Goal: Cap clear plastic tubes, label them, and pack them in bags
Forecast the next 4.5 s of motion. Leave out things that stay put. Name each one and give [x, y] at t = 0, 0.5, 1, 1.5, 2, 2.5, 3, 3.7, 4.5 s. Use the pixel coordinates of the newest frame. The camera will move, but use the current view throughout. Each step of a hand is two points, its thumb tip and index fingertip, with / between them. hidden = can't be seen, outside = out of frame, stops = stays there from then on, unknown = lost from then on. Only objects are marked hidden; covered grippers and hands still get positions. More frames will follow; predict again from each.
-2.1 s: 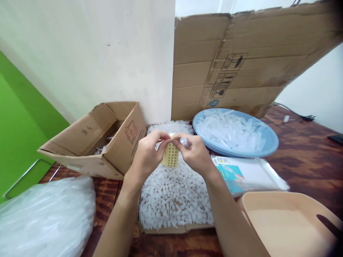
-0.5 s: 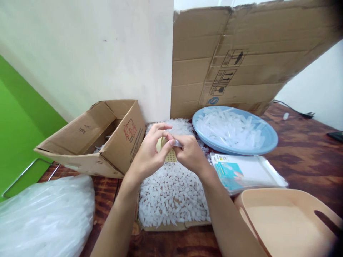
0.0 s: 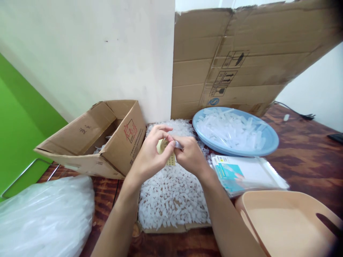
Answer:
yellow sticker sheet: [167, 153] [164, 150] [154, 144] [154, 150] [171, 179] stops
clear plastic tube: [178, 145] [182, 144] [178, 150] [177, 154] [204, 169] [238, 188] [282, 213] stops
clear plastic tube: hidden hidden hidden hidden hidden hidden [241, 139] [166, 197] [169, 200]
left hand: [174, 142]/[174, 145] [177, 144]/[185, 137] [172, 145]/[179, 138] [172, 145]/[179, 138] [176, 147]/[177, 150] [175, 185]/[178, 185] [195, 203]/[195, 206] [161, 189]/[161, 187] [163, 189]/[167, 194]
right hand: [172, 144]/[165, 150] [169, 142]/[164, 144] [165, 145]/[161, 143] [167, 141]/[168, 141] [222, 150]/[221, 150] [247, 147]/[239, 147] [238, 141]/[238, 138] [165, 197]/[163, 196] [171, 198]/[169, 200]

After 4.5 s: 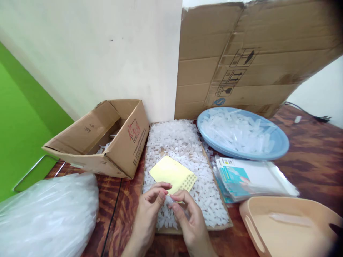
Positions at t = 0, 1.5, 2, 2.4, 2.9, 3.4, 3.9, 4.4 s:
yellow sticker sheet: [172, 176] [172, 176] [172, 176] [172, 176] [172, 176] [177, 177] [179, 182] [172, 184]
clear plastic tube: [171, 202] [186, 191] [184, 200] [182, 204] [181, 205] [223, 187] [211, 193] [206, 200]
small white tube cap: [166, 196] [163, 174] [176, 198] [174, 204] [173, 206] hidden hidden hidden
left hand: [166, 190]/[170, 196] [162, 174]/[164, 169] [173, 201]/[174, 198] [176, 204]/[181, 210] [176, 206]/[179, 211] [194, 195]/[185, 171] [182, 196]/[185, 180] [185, 198]/[191, 194]
right hand: [175, 201]/[172, 202] [189, 195]/[184, 189] [185, 201]/[181, 200] [186, 200]/[184, 202] [186, 207]/[183, 207] [212, 186]/[210, 186] [195, 188]/[194, 191] [189, 196]/[188, 199]

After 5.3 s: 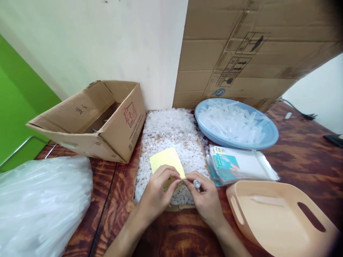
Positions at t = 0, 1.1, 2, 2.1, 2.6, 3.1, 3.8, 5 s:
clear plastic tube: [197, 185] [196, 186] [195, 185] [196, 185] [195, 185] [194, 189] [191, 192] [197, 190]
left hand: [177, 179]/[181, 180] [176, 179]/[181, 181] [174, 179]/[179, 182] [175, 179]/[179, 181] [175, 180]/[179, 182] [183, 181]/[182, 186] [188, 189]/[189, 191] [192, 199]/[200, 190]
right hand: [183, 179]/[181, 182] [184, 179]/[180, 183] [183, 180]/[179, 184] [184, 180]/[179, 183] [182, 180]/[180, 184] [187, 179]/[193, 194] [185, 184]/[189, 196] [184, 181]/[191, 197]

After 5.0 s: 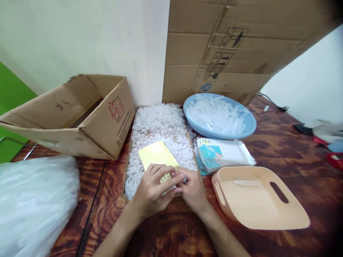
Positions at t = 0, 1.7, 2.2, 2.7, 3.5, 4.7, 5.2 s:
clear plastic tube: [184, 178] [226, 183] hidden hidden hidden hidden hidden
clear plastic tube: hidden hidden hidden hidden [161, 104] [157, 113] [157, 118]
small white tube cap: hidden hidden hidden hidden [149, 103] [151, 111] [151, 117]
left hand: [179, 187]/[185, 178] [181, 187]/[183, 163] [152, 141]/[152, 139] [157, 135]/[156, 132] [152, 105]/[150, 101] [153, 107]/[143, 121] [153, 113]/[149, 127]
right hand: [172, 172]/[179, 185] [220, 178]/[218, 185] [211, 123]/[210, 124] unknown

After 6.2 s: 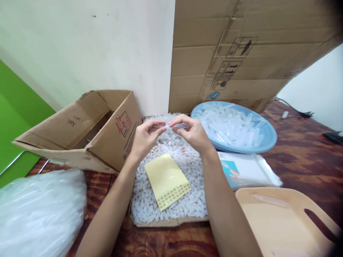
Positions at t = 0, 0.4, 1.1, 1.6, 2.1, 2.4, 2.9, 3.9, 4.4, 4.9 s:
yellow sticker sheet: [167, 181] [167, 181] [167, 181] [167, 181] [167, 181] [167, 181] [167, 181] [163, 140] [162, 134] [162, 131]
clear plastic tube: [171, 126] [174, 124] [171, 124] [171, 124] [172, 123] [178, 126] [178, 124] [181, 128] [180, 124] [178, 126]
small white tube cap: [166, 126] [169, 127] [165, 131] [170, 133] [168, 132] [174, 136] hidden hidden hidden hidden
left hand: [168, 129]/[167, 124] [170, 130]/[171, 125] [169, 132]/[169, 127] [176, 134]/[173, 131] [173, 135]/[169, 132] [180, 138]/[178, 141] [183, 142]/[179, 144] [165, 135]/[165, 127] [161, 127]/[162, 130] [161, 127]/[161, 128]
right hand: [173, 128]/[171, 127] [171, 119]/[175, 123] [171, 127]/[166, 114] [170, 119]/[164, 111] [168, 121]/[171, 114] [177, 120]/[169, 115] [174, 110]/[175, 111] [165, 130]/[169, 133] [163, 124]/[167, 128] [159, 125]/[162, 130]

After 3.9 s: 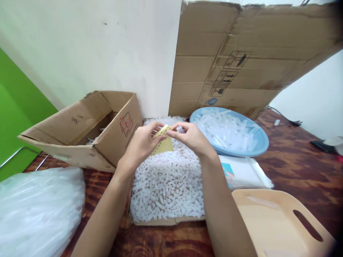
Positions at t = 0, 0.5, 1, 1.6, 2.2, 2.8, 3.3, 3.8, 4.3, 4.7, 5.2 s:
yellow sticker sheet: [163, 141] [162, 135] [162, 132] [161, 130] [160, 138] [158, 139] [156, 139] [157, 142] [158, 143] [158, 142] [157, 138]
clear plastic tube: [181, 129] [181, 126] [179, 128] [179, 128] [178, 129] [179, 128] [174, 132] stops
left hand: [166, 136]/[166, 128] [163, 128]/[164, 131] [163, 128]/[163, 129] [164, 128]/[163, 127] [160, 129]/[161, 131] [159, 129]/[161, 130] [166, 130]/[166, 134] [168, 131]/[168, 135] [169, 132]/[169, 136] stops
right hand: [167, 131]/[170, 134] [165, 125]/[169, 129] [162, 125]/[164, 131] [164, 125]/[164, 129] [165, 127]/[166, 133] [164, 126]/[167, 134] [159, 130]/[159, 134] [162, 133]/[160, 139] [162, 132]/[161, 139] [164, 133]/[163, 140] [166, 134]/[163, 140]

